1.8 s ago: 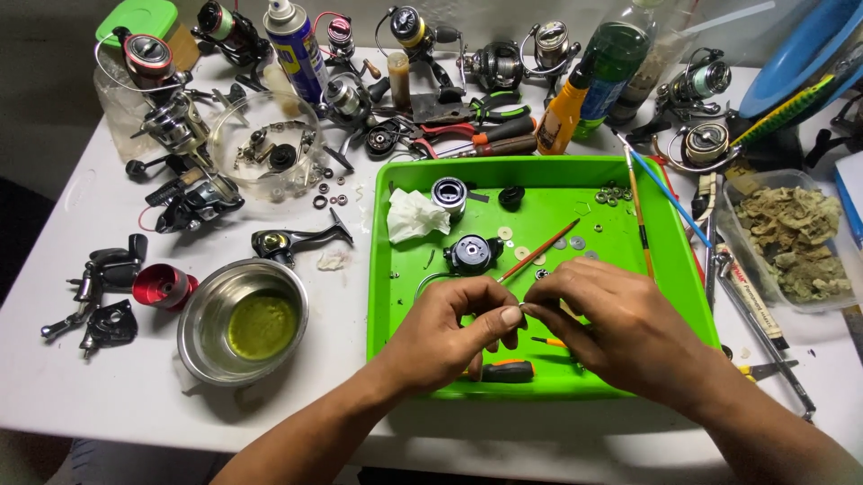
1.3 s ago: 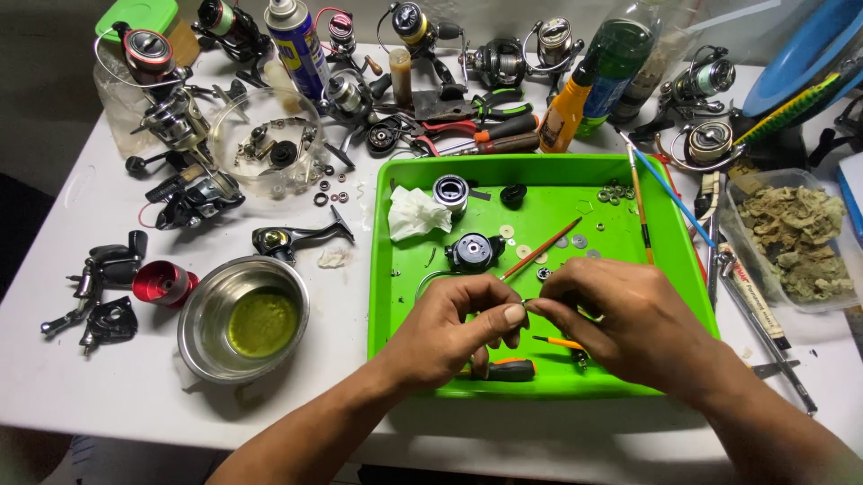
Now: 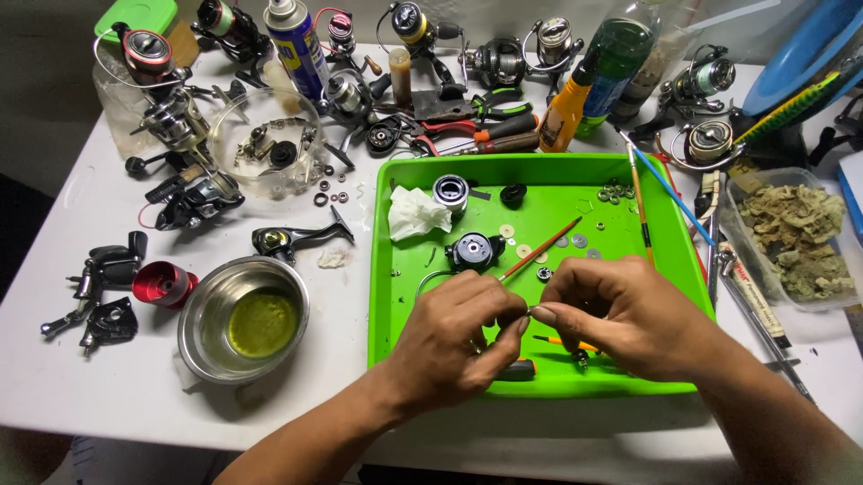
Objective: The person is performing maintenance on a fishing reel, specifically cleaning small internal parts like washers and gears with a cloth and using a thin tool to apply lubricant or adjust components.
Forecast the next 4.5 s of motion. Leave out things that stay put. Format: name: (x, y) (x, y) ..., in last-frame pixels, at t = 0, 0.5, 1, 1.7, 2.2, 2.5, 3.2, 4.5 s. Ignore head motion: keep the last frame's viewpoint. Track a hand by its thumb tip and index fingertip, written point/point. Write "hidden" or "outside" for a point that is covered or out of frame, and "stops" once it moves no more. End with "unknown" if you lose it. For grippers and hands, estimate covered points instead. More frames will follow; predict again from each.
thin metal wire spring clip: (529, 311) (524, 301) (521, 294) (533, 308) (529, 304) (532, 300) (529, 307) (528, 308)
left hand: (526, 322)/(523, 320) (525, 312)/(523, 325) (516, 305)/(513, 321) (528, 316)/(522, 310) stops
right hand: (537, 319)/(550, 325) (536, 313)/(546, 308) (545, 310)/(535, 296) (546, 317)/(557, 323) (535, 313)/(543, 301) (543, 303)/(541, 290) (534, 311)/(542, 309) (531, 311)/(547, 316)

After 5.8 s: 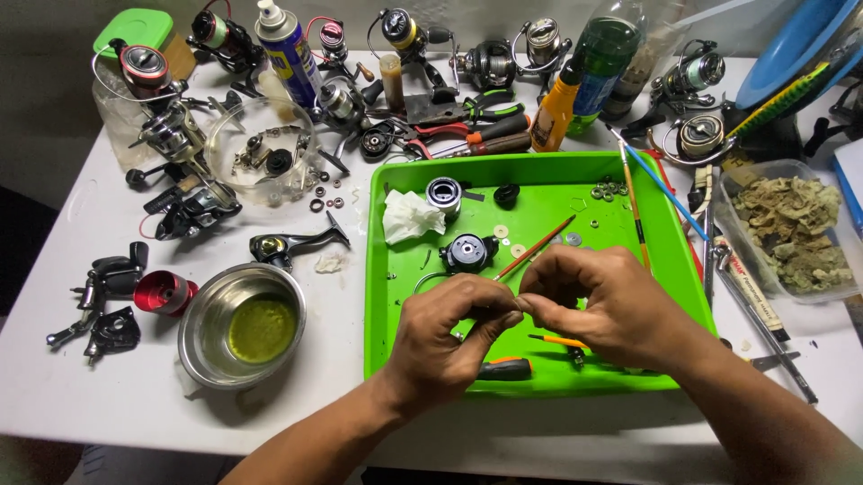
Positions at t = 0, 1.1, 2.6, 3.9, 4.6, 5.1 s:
thin metal wire spring clip: (518, 300) (523, 282) (512, 291) (512, 301) (510, 298) (520, 286)
left hand: (517, 313)/(512, 316) (509, 301)/(509, 297) (508, 304)/(514, 322) (511, 309)/(510, 331) (510, 306)/(509, 329) (483, 291)/(489, 307)
right hand: (521, 306)/(530, 305) (545, 270)/(526, 267) (525, 301)/(528, 286) (527, 308)/(539, 308) (518, 306)/(543, 306) (536, 287)/(530, 295)

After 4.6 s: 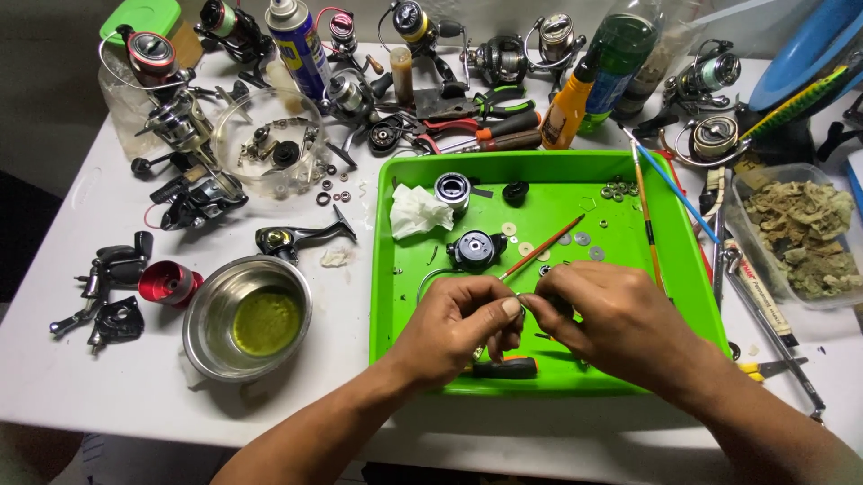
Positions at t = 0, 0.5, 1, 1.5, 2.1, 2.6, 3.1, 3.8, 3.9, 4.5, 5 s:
left hand: (519, 306)/(517, 329) (492, 290)/(498, 306) (524, 303)/(531, 288) (519, 298)/(524, 284) (519, 294)/(521, 284) (525, 301)/(523, 284) (529, 304)/(529, 289) (527, 302)/(528, 285) (529, 305)/(528, 285) (521, 292)/(521, 285) (525, 293)/(524, 290)
right hand: (526, 306)/(552, 307) (546, 287)/(539, 295) (537, 293)/(530, 295) (540, 292)/(533, 294) (539, 291)/(533, 292) (537, 289)/(535, 291) (539, 298)/(537, 298) (542, 294)/(540, 298) (547, 294)/(542, 298) (540, 291)/(537, 292) (537, 295)/(538, 295)

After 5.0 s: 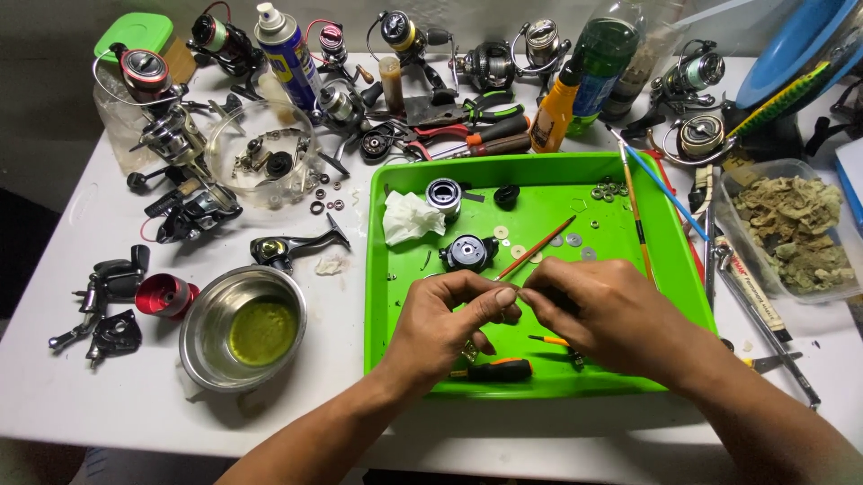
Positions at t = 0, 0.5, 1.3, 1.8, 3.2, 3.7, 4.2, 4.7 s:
left hand: (517, 295)/(516, 292) (520, 299)/(518, 291) (518, 304)/(521, 286) (516, 306)/(516, 301) (519, 312)/(511, 277) (518, 307)/(525, 292) stops

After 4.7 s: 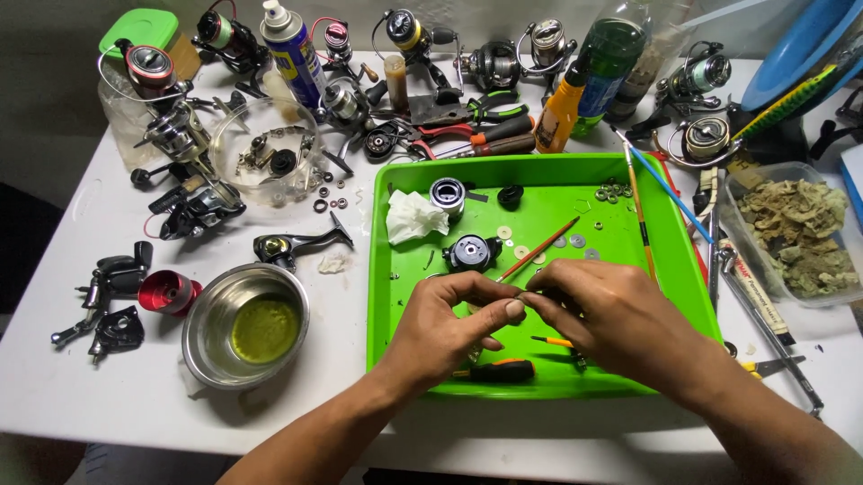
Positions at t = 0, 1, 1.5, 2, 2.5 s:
thin metal wire spring clip: (522, 294) (532, 300) (596, 230) (574, 246) hidden
left hand: (522, 306)/(523, 302) (520, 307)/(522, 304) (518, 304)/(513, 303) (519, 306)/(514, 289) (500, 283)/(498, 289)
right hand: (528, 307)/(541, 295) (547, 306)/(544, 299) (598, 248)/(601, 238) (589, 255)/(583, 248) (532, 295)/(524, 292)

